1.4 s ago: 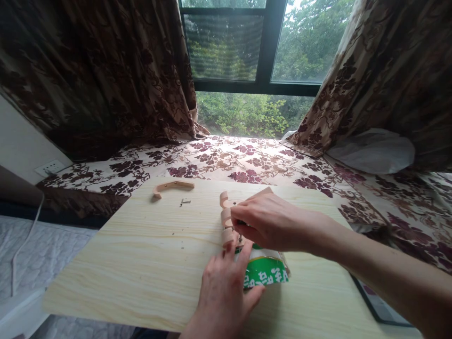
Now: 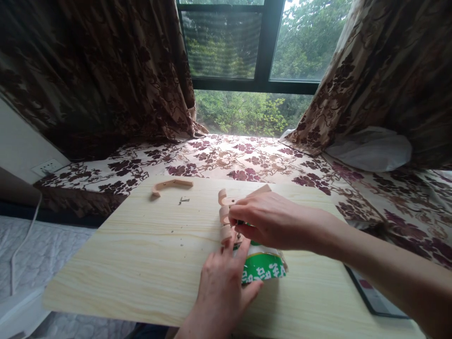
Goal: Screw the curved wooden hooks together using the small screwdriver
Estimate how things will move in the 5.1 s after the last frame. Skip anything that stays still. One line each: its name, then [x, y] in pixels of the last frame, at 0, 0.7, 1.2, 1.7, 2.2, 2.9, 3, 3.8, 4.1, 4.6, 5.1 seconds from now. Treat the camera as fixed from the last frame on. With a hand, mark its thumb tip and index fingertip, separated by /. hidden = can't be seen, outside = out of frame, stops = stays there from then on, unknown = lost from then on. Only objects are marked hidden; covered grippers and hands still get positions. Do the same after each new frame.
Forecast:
small black-handled screwdriver: [239, 222] [261, 211] [244, 218] [243, 222] [242, 227] [242, 216] [242, 220] [240, 218] [239, 233] stops
right hand: [242, 223]/[244, 227] [256, 214]/[265, 217] [243, 221]/[250, 226] [244, 225]/[249, 229] [247, 229]/[251, 235] [238, 216]/[244, 216] [241, 220]/[247, 222] [237, 212]/[244, 214] [238, 222]/[246, 228] [238, 225]/[245, 228] [238, 221]/[245, 226]

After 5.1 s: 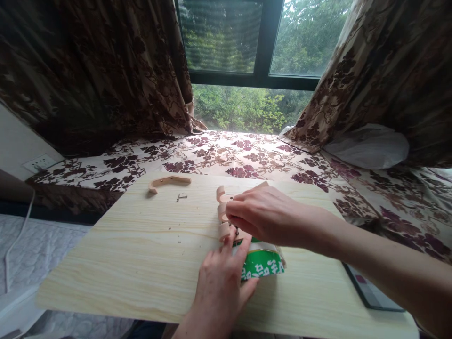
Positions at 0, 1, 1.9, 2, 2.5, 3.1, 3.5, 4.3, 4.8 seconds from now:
small black-handled screwdriver: [237, 231] [238, 230] [239, 220] [238, 226] [239, 221] [238, 208] [236, 219] [282, 222] [288, 213]
green and white carton with wooden hooks attached: [255, 245] [255, 245] [255, 246] [255, 248] [255, 246] [254, 240] [255, 248] [252, 234] [252, 234]
left hand: [248, 274]/[249, 237] [248, 276]/[248, 238] [247, 276]/[248, 238] [248, 275]/[249, 238] [248, 275]/[249, 238] [247, 277]/[250, 236] [247, 275]/[250, 239] [244, 274]/[252, 253] [242, 243]/[229, 222]
right hand: [237, 218]/[243, 223] [237, 216]/[242, 221] [242, 218]/[242, 221] [239, 217]/[242, 220] [238, 216]/[241, 219] [229, 208]/[241, 210] [237, 222]/[240, 222] [275, 227]/[273, 228] [276, 215]/[275, 206]

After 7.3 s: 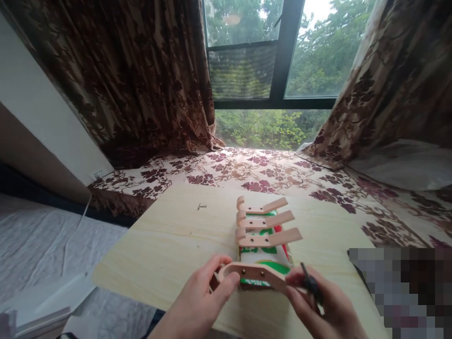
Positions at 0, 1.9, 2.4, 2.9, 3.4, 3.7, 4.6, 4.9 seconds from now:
small black-handled screwdriver: [311, 285] hidden hidden [324, 255] [320, 252] [321, 249] [312, 248] [311, 249]
curved wooden hook: [253, 273] hidden hidden [266, 249] [271, 252] [272, 250] [269, 259] [268, 265]

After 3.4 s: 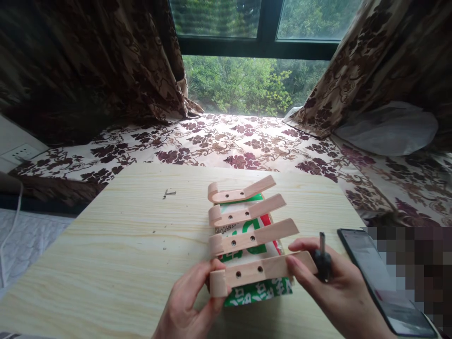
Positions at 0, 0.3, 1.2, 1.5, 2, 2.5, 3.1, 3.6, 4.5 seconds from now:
small black-handled screwdriver: [323, 258] [324, 255] [312, 252] [309, 252] [309, 252] [308, 249] [304, 247] [307, 251] [309, 285]
curved wooden hook: [257, 270] [258, 268] [254, 275] [253, 275] [253, 276] [254, 273] [277, 266] [279, 268] [282, 259]
left hand: [225, 284]/[225, 270] [227, 283]/[227, 271] [230, 291]/[227, 275] [178, 251]/[181, 240] [167, 192]/[160, 189] [212, 226]/[212, 231] [263, 264]/[263, 280] [268, 260]/[264, 277] [268, 265]/[264, 278]
right hand: [290, 257]/[291, 254] [292, 254]/[291, 252] [291, 258]/[290, 264] [290, 259]/[288, 262] [289, 260]/[289, 263] [289, 257]/[291, 263] [292, 255]/[292, 260] [291, 255]/[292, 261] [328, 296]/[324, 309]

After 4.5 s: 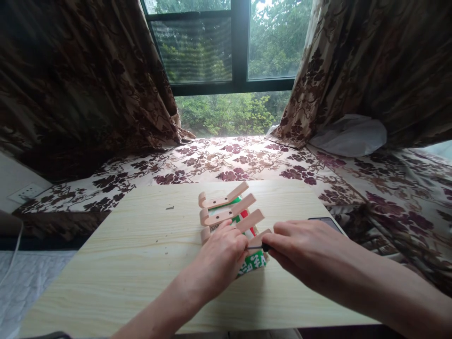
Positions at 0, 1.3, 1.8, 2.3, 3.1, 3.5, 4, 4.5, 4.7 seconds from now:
small black-handled screwdriver: [264, 247] hidden hidden hidden [250, 237] [250, 237] [246, 236] [244, 235] [251, 231]
left hand: [247, 248]/[244, 258] [249, 245]/[251, 253] [247, 245]/[251, 244] [250, 243]/[251, 246] [245, 245]/[245, 257] [245, 245]/[245, 258] [243, 243]/[248, 248] stops
right hand: [274, 250]/[274, 259] [251, 241]/[253, 252] [248, 240]/[250, 254] [244, 239]/[248, 253] [258, 236]/[260, 238] [258, 234]/[263, 241] [253, 234]/[258, 242] [247, 239]/[254, 243] [249, 235]/[255, 237]

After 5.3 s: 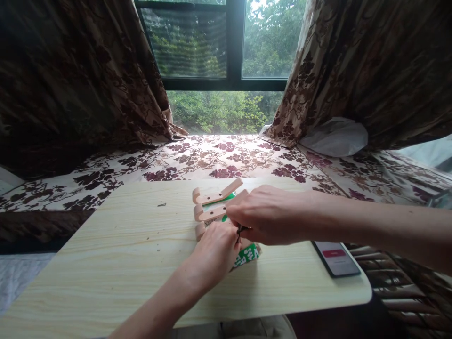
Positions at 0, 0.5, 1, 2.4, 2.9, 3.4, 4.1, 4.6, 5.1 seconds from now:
small black-handled screwdriver: [242, 228] [241, 230] [240, 230] [238, 228] [238, 235] [238, 235] [233, 234] [237, 231] [235, 231]
curved wooden hook: [245, 243] [246, 242] [246, 242] hidden hidden [221, 253] [224, 251] stops
green and white carton with wooden hooks attached: [225, 219] [225, 219] [225, 219] [225, 219] [225, 219] [225, 219] [225, 232] stops
small metal screw: hidden hidden hidden [226, 229] [226, 235] [228, 248] stops
right hand: [246, 230]/[246, 229] [246, 225]/[252, 228] [247, 224]/[250, 228] [248, 223]/[244, 233] [248, 231]/[246, 242] [245, 236]/[248, 240] [239, 233]/[240, 236] [242, 231]/[244, 234] [242, 232]/[243, 234]

